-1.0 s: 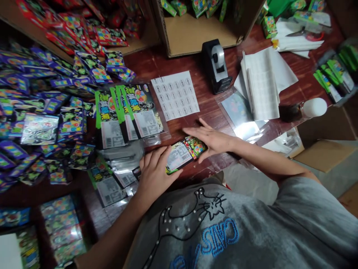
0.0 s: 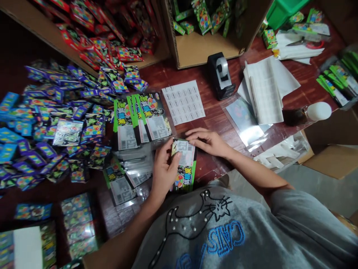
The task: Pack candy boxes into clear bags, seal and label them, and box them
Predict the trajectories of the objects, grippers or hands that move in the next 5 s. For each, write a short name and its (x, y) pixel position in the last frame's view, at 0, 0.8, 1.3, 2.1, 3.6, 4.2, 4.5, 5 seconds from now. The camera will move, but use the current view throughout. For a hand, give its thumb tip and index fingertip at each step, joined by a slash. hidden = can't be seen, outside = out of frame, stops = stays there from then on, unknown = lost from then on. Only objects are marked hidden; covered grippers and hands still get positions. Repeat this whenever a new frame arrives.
green and black candy bag: (182, 164) (172, 158) (172, 153) (182, 149) (181, 169) (180, 179) (176, 180) (173, 182)
blue candy packet: hidden hidden hidden hidden (199, 131) (182, 152) (178, 154) (174, 161)
left hand: (179, 154)/(171, 138) (164, 147)/(165, 146) (171, 148)/(169, 147) (183, 137)/(180, 139) (167, 180)/(163, 173) (179, 179)/(155, 150) (178, 179)/(152, 149) (163, 167)/(165, 163)
right hand: (190, 144)/(186, 142) (180, 146)/(177, 141) (181, 141)/(185, 147) (168, 97)/(175, 104) (192, 147)/(202, 121) (184, 154)/(176, 135) (179, 165)/(176, 117) (185, 164)/(196, 131)

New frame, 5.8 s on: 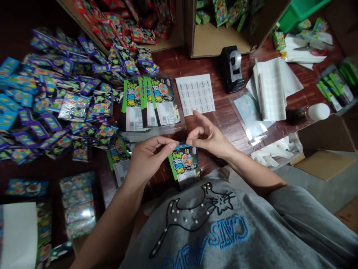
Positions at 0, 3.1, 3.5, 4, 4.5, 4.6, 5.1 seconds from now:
green and black candy bag: (185, 164) (63, 205) stops
green and black candy bag: (166, 102) (158, 113) (168, 154) (174, 162) (162, 155) (169, 154) (164, 162)
left hand: (177, 143)/(175, 144) (123, 140)/(131, 137) (170, 147)/(168, 147) (179, 170)/(181, 156) (167, 148)/(162, 142) (171, 150)/(167, 144) (166, 155)/(164, 158)
right hand: (187, 143)/(193, 111) (175, 147)/(164, 146) (163, 138)/(155, 126) (179, 155)/(183, 156) (169, 145)/(174, 135) (170, 142)/(174, 135) (166, 144)/(165, 139)

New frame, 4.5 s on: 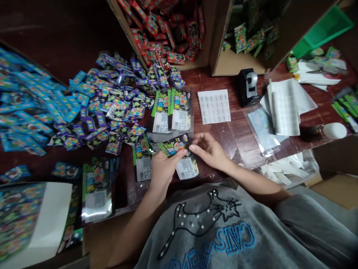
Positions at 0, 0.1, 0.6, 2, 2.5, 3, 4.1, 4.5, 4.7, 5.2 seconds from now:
green and black candy bag: (181, 155) (187, 155) (183, 162) (196, 148) (190, 145) stops
blue candy packet: hidden hidden hidden hidden hidden hidden (223, 137) (225, 138) (225, 139) (215, 142)
purple candy packet: hidden hidden hidden hidden (88, 117) (164, 112) (244, 136) (243, 139) (236, 136) (228, 141)
purple candy packet: hidden hidden hidden hidden hidden (178, 107) (259, 137) hidden hidden hidden
left hand: (188, 150)/(182, 145) (191, 152)/(186, 147) (186, 156)/(182, 159) (93, 116)/(62, 107) (98, 117)/(85, 111) (170, 118)/(158, 102) (222, 138)/(222, 124) (221, 145)/(234, 128) (232, 143)/(219, 129) (216, 105)/(201, 112)
right hand: (190, 146)/(193, 139) (191, 144)/(194, 139) (188, 146)/(187, 141) (198, 140)/(204, 141) (150, 104)/(146, 93) (171, 112)/(172, 91) (262, 134)/(255, 121) (244, 146)/(238, 124) (237, 130)/(242, 129) (237, 116)/(237, 111)

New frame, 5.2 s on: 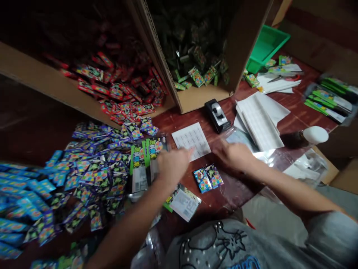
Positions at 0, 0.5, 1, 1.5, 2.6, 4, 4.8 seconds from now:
green and black candy bag: (179, 199) (179, 199) (179, 199) (179, 199) (182, 212) (189, 204) (189, 202)
purple candy packet: (214, 176) (214, 176) (214, 176) (214, 176) (208, 183) (202, 191) (200, 189)
red candy packet: hidden hidden (211, 162) (223, 171) hidden (210, 189) (209, 176)
left hand: (190, 146)/(179, 154) (149, 107)/(147, 102) (209, 161)/(207, 152) (193, 202)/(205, 177) (192, 218)/(176, 198) (198, 214)/(182, 191) (198, 210)/(182, 189)
right hand: (214, 149)/(215, 140) (194, 77)/(193, 64) (232, 167)/(231, 161) (230, 200)/(219, 160) (206, 197)/(194, 173) (215, 207)/(193, 182) (212, 193)/(200, 173)

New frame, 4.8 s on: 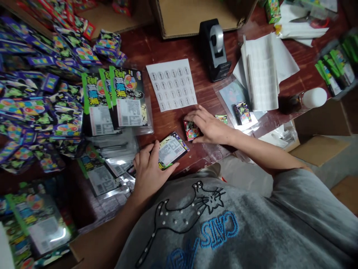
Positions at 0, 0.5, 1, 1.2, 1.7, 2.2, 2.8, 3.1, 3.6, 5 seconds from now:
green and black candy bag: (166, 153) (171, 151) (175, 151) (176, 159) (171, 150) (166, 154) (174, 155) (177, 152) (179, 143) (172, 132)
red candy packet: (191, 130) (190, 141) hidden hidden hidden hidden hidden hidden hidden hidden
green candy packet: (222, 120) (222, 120) (213, 136) (198, 135) (171, 112) hidden hidden hidden hidden hidden
white label sticker sheet: (172, 84) (172, 84) (172, 84) (172, 84) (172, 84) (172, 84) (172, 84) (172, 84) (172, 84) (165, 102)
left hand: (176, 161)/(159, 140) (178, 161)/(163, 139) (184, 160)/(171, 135) (178, 149)/(174, 140) (169, 133)/(169, 135) (163, 147)/(148, 135) (163, 134)/(163, 135) (170, 130)/(167, 131) (170, 130)/(170, 130) (147, 69)/(143, 77)
right hand: (192, 147)/(182, 125) (194, 155)/(179, 134) (212, 149)/(202, 121) (197, 148)/(184, 125) (179, 121)/(157, 100) (173, 136)/(173, 119) (178, 135)/(178, 134) (178, 129)/(183, 129) (185, 130)/(184, 130) (176, 67)/(180, 83)

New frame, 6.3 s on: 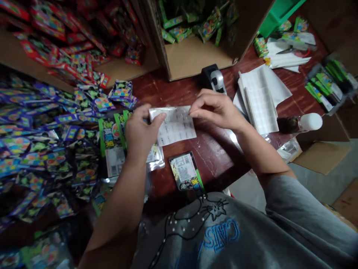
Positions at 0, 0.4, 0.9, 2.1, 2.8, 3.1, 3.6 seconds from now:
green and black candy bag: (186, 173) (187, 184) (188, 204) (187, 219) (187, 224) (189, 223) (193, 226)
right hand: (192, 118)/(193, 118) (187, 161)/(178, 149) (184, 168)/(169, 157) (191, 184)/(190, 152) (188, 184)/(187, 147) (192, 185)/(189, 146) (187, 189)/(186, 183)

